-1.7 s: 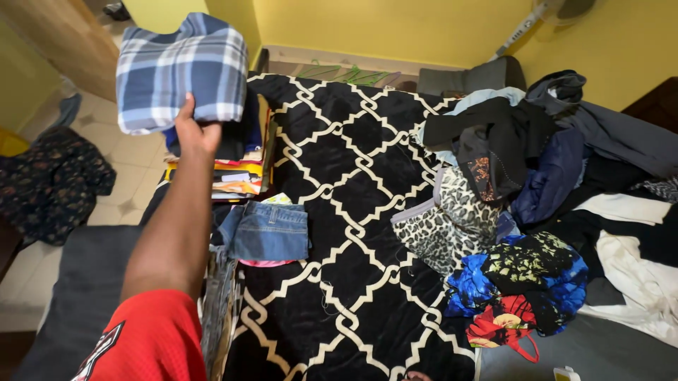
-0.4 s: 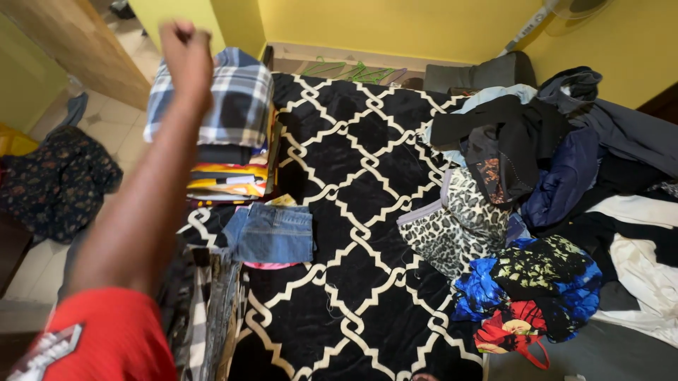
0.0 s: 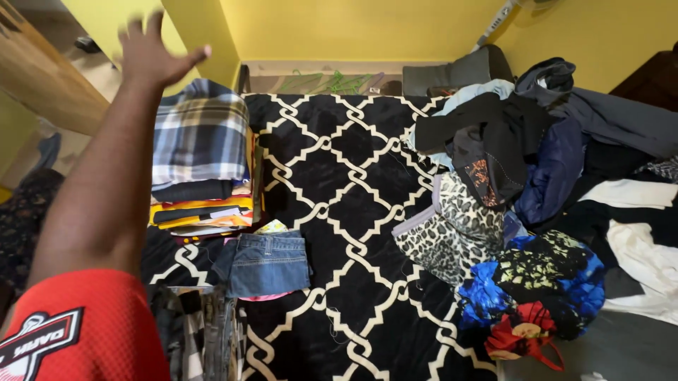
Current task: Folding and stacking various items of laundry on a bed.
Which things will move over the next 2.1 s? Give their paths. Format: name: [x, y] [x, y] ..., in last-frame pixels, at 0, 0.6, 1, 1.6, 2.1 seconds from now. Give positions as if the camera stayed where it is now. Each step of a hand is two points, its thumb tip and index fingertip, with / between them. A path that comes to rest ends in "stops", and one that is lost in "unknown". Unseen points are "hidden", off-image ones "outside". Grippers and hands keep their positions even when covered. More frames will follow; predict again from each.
left hand: [208, 47]/[158, 10] [227, 132]/[186, 114] [216, 150]/[179, 131] [217, 135]/[192, 118] [247, 146]/[251, 135]

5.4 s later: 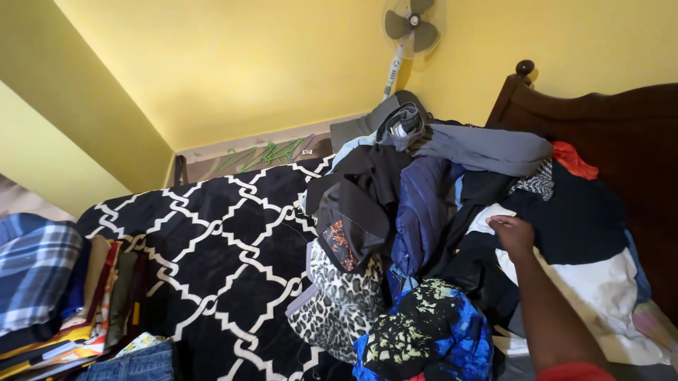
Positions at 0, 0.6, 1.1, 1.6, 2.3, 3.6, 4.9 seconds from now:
cream long-sleeved top: [489, 220] [471, 195] outside outside outside outside hidden
bundle of red, blue and black patterned clothes: [424, 337] [424, 337] [424, 337] [424, 337] [424, 337] [424, 337] outside
right hand: [489, 220]/[493, 216] [487, 184]/[500, 178] outside outside outside outside outside

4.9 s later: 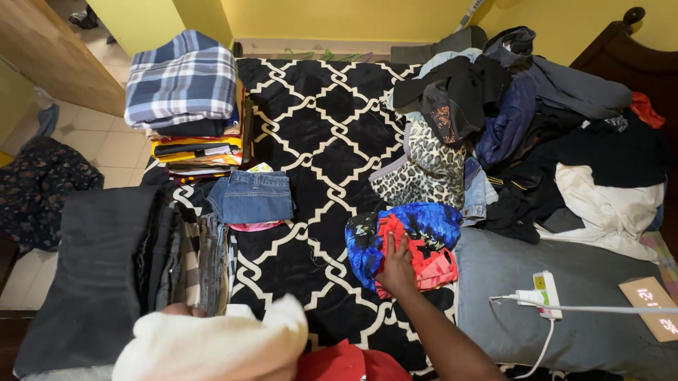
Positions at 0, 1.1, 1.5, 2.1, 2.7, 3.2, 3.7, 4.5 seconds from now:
cream long-sleeved top: hidden [273, 283] [313, 268] [338, 284] [376, 205] [355, 206] [331, 206] [347, 253]
bundle of red, blue and black patterned clothes: [405, 248] [487, 139] [550, 152] stops
right hand: [377, 278]/[394, 234] [519, 153]/[522, 132] [371, 233]/[356, 216] [362, 258]/[353, 244] [400, 186]/[430, 149] [371, 225]/[390, 196] [332, 249]/[335, 231] [521, 224]/[514, 229]

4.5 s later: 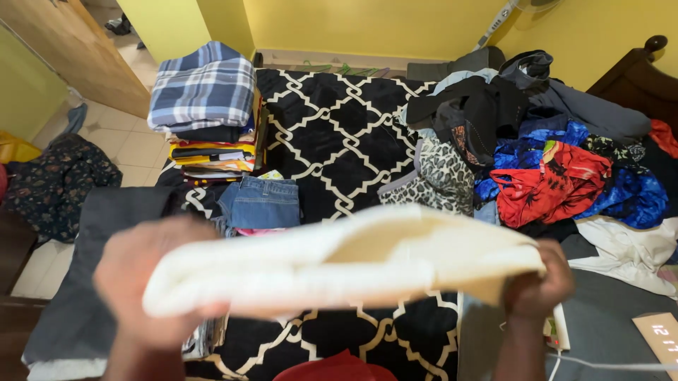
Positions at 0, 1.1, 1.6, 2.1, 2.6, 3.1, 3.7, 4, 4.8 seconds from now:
cream long-sleeved top: [350, 265] [340, 231] [334, 228] [334, 229] [333, 223] [332, 226] [334, 228] [332, 228] [339, 240]
left hand: [229, 299]/[222, 258] [301, 304]/[293, 304] [304, 328]/[290, 291] [292, 318]/[295, 308] [279, 314]/[282, 310] [316, 318]/[296, 287] [281, 309]/[282, 291] [281, 312]/[283, 302] [285, 353]/[280, 354]
right hand: [528, 248]/[520, 251] [353, 309]/[354, 308] [345, 310]/[344, 306] [342, 302]/[346, 299] [343, 308]/[344, 303] [327, 289]/[327, 286] [324, 305]/[331, 306] [342, 307]/[339, 307] [424, 283]/[423, 280]

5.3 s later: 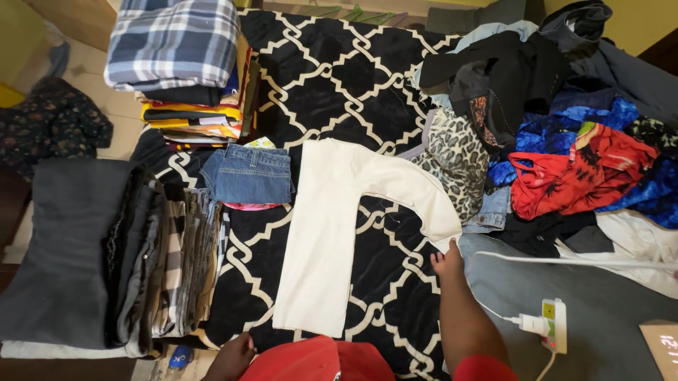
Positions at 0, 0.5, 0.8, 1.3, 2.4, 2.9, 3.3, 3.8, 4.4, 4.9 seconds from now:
cream long-sleeved top: [331, 220] [328, 224] [323, 236] [319, 232] [322, 238] [322, 237] [326, 237] [322, 238] [319, 243] [323, 253]
left hand: [254, 347]/[251, 349] [258, 330]/[255, 335] [280, 292]/[276, 298] [288, 281]/[302, 288] [301, 314]/[284, 299] [301, 293]/[305, 279] [290, 310]/[286, 306] [296, 315]/[288, 304] [296, 322]/[296, 319] [322, 294]/[336, 293]
right hand: [454, 236]/[449, 242] [465, 229]/[470, 225] [418, 179]/[423, 164] [300, 322]/[290, 318] [334, 307]/[346, 301] [313, 285]/[311, 282] [330, 304]/[344, 290] [316, 314]/[323, 306] [299, 346]/[299, 309] [325, 350]/[314, 343]

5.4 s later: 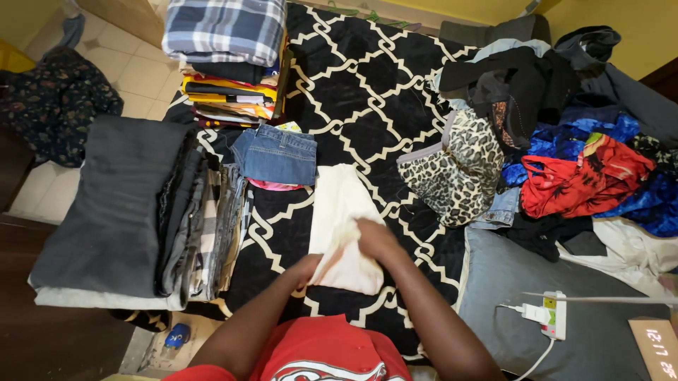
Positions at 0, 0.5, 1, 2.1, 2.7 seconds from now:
cream long-sleeved top: [345, 233] [345, 231] [344, 230] [339, 254] [345, 250]
left hand: [329, 259]/[333, 263] [315, 255]/[314, 256] [326, 264]/[319, 257] [314, 244]/[327, 253] [323, 254]/[314, 255]
right hand: [358, 239]/[351, 225] [365, 262]/[381, 255] [358, 271]/[366, 255] [346, 242]/[341, 224] [362, 259]/[374, 261]

